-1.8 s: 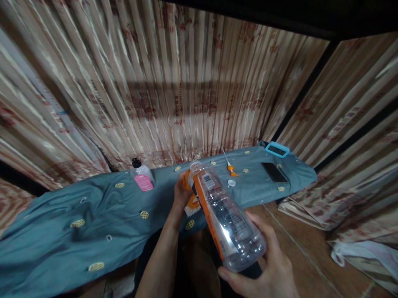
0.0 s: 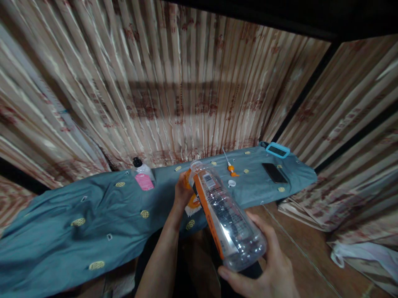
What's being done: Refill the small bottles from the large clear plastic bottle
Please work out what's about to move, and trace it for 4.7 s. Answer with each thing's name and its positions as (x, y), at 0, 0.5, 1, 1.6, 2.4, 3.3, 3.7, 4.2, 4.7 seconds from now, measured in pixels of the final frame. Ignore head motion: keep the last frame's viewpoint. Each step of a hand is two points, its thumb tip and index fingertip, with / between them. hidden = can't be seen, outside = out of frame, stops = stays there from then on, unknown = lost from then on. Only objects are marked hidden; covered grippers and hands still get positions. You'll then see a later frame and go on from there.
large clear plastic bottle with orange label: (226, 215) (226, 215) (227, 216) (226, 217) (233, 211) (180, 228) (151, 215) (143, 193) (142, 200)
left hand: (195, 178)/(192, 175) (196, 178)/(192, 175) (196, 178)/(192, 176) (196, 179)/(192, 174) (199, 185)/(186, 170) (167, 224)/(166, 214) (152, 211)/(129, 197) (155, 197)/(120, 184) (156, 218)/(106, 207)
right hand: (226, 261)/(245, 216) (227, 259)/(246, 216) (225, 260)/(245, 216) (225, 260)/(245, 218) (248, 246)/(246, 215) (209, 261)/(195, 227) (189, 236)/(186, 223) (214, 216)/(214, 208) (232, 171)/(235, 168)

